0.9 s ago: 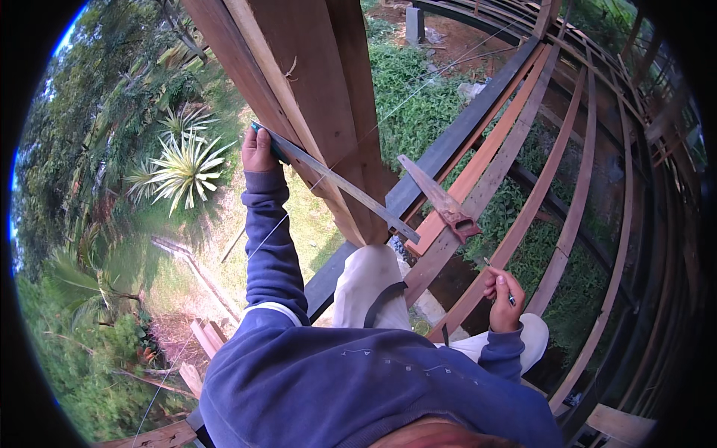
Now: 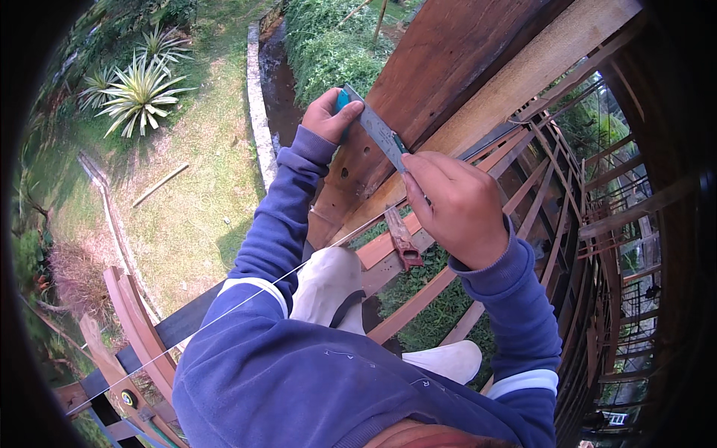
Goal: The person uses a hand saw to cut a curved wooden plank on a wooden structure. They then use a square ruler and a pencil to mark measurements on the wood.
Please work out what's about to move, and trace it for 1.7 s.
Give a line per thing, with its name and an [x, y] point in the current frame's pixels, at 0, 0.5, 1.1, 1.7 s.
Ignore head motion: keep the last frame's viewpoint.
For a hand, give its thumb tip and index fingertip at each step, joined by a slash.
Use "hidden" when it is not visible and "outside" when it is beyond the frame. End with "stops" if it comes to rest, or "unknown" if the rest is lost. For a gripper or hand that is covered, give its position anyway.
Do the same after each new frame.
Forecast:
metal square ruler with teal handle: [378, 131] [335, 126] [340, 153] [319, 271]
dark green pencil: [402, 148] [461, 191] [524, 247] hidden
left hand: [360, 104]/[356, 105] [321, 100]/[324, 102] [300, 89]/[308, 89] [314, 219]/[312, 219]
right hand: [416, 183]/[417, 172] [382, 187]/[388, 181] [511, 292]/[518, 273] [408, 291]/[395, 299]

